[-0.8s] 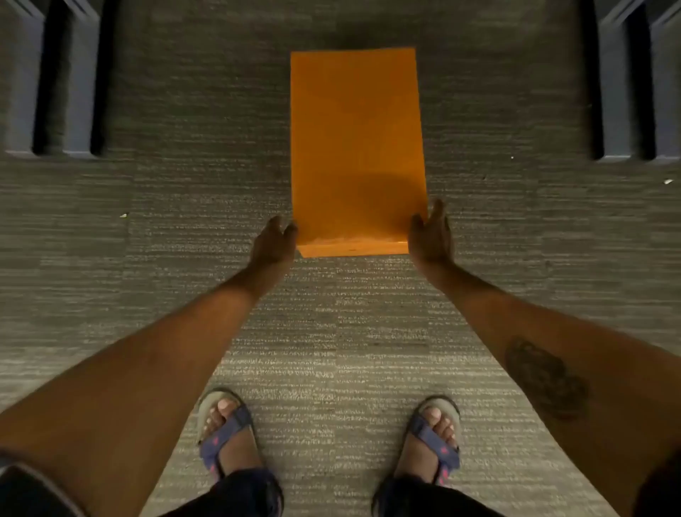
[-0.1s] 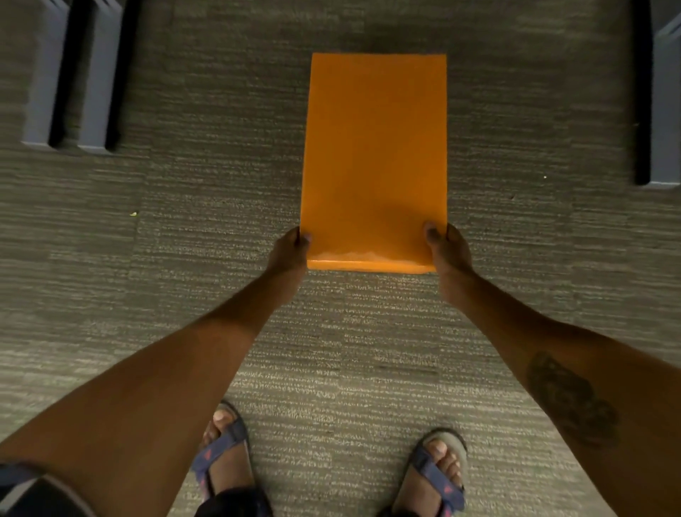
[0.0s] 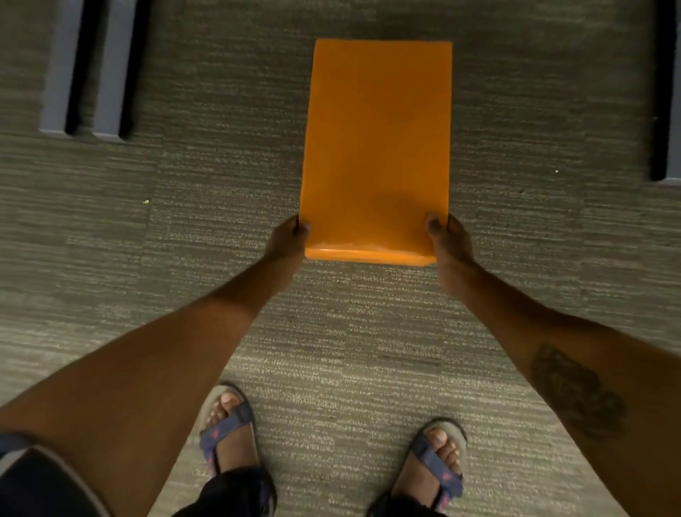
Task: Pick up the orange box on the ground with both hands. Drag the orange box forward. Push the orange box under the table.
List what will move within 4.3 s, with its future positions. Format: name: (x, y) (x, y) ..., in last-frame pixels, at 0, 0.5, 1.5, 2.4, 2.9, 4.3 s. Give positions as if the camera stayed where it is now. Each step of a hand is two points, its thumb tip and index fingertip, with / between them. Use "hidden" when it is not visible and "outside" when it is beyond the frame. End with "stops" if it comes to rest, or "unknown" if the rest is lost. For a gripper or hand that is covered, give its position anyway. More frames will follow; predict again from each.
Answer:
orange box: (378, 147) (298, 110) (257, 76) (253, 79) (260, 81) (146, 15)
left hand: (308, 220)/(317, 223) (227, 184)/(241, 186) (195, 143)/(209, 152) (196, 138)/(179, 119) (204, 132)/(212, 140) (88, 67)/(101, 71)
right hand: (429, 213)/(428, 209) (355, 178)/(356, 175) (313, 131)/(313, 135) (310, 134)/(331, 122) (314, 126)/(319, 138) (195, 64)/(207, 74)

